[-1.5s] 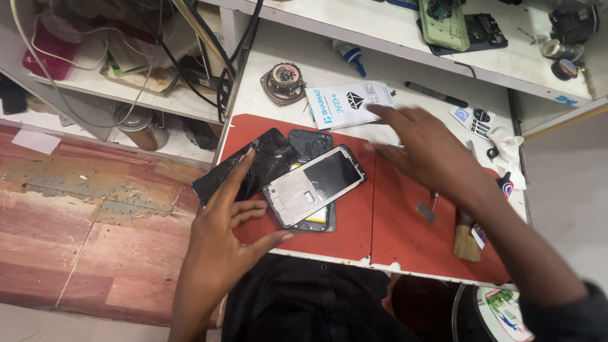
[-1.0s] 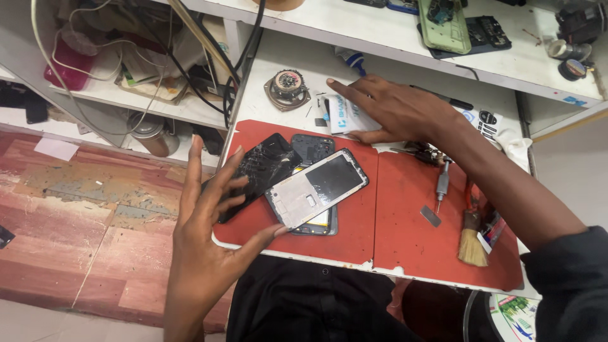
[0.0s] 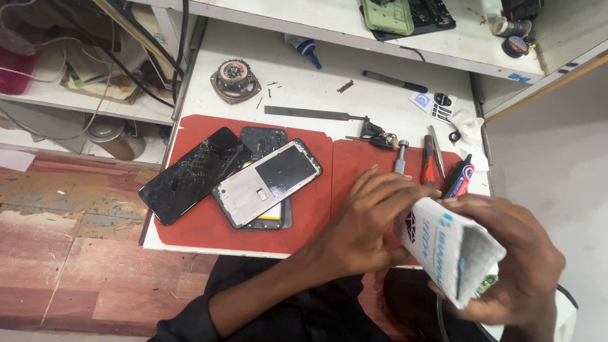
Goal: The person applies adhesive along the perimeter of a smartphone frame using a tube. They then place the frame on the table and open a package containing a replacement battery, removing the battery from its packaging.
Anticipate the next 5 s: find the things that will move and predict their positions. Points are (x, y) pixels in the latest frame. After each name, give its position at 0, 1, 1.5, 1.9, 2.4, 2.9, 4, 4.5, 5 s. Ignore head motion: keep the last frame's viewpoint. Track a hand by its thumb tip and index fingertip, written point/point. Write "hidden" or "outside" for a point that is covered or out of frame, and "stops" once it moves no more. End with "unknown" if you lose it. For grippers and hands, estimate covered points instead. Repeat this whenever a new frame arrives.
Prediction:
white paper sleeve with diamond logo: (447, 247) (394, 212) (389, 212) (367, 210) (344, 191) (351, 185) stops
replacement phone screen with orange flex cable: hidden (471, 171) (530, 130) (433, 198) (365, 215) (371, 195) (366, 196) stops
small blue tape strip: hidden hidden (507, 126) (413, 205) (354, 222) (362, 203) (362, 209) stops
left hand: (414, 256)/(433, 190) (379, 253)/(375, 187) (377, 252)/(364, 195) (370, 258)/(349, 203) (366, 276)/(345, 207) (368, 251)/(349, 210) (360, 260)/(358, 229) (364, 262)/(360, 200) (368, 260)/(359, 201)
right hand: (435, 290)/(481, 208) (527, 156)/(507, 157) (588, 133)/(601, 123) (464, 169)/(469, 148) (377, 183)/(385, 161) (389, 187)/(399, 170) (371, 213)/(378, 209) (368, 215)/(375, 211) (361, 223)/(370, 216)

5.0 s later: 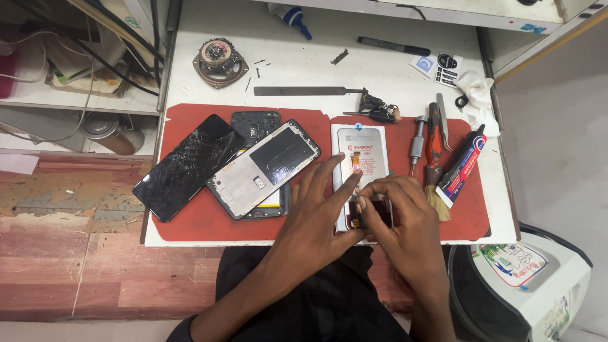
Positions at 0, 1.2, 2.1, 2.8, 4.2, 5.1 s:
small blue tape strip: (359, 184) (359, 184) (359, 184) (368, 242) (462, 218) hidden
left hand: (367, 237)/(356, 177) (365, 242)/(369, 182) (362, 279)/(359, 270) (374, 261)/(372, 250) (376, 264)/(374, 261) (372, 258)/(374, 243)
right hand: (358, 200)/(367, 192) (534, 277)/(536, 276) (376, 243)/(368, 229) (383, 242)/(371, 231) (481, 225)/(485, 222) unknown

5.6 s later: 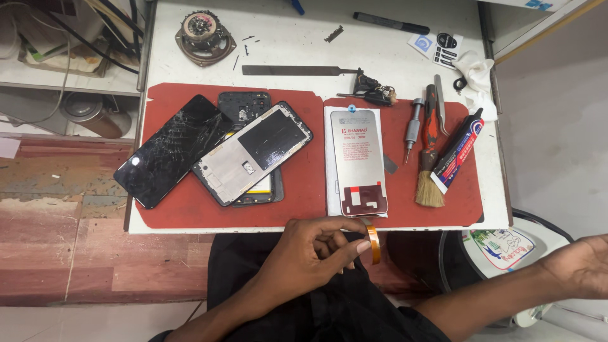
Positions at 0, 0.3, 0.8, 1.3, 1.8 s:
left hand: (364, 249)/(368, 234) (362, 248)/(367, 233) (361, 246)/(363, 233) (335, 206)/(363, 178) (350, 197)/(363, 170)

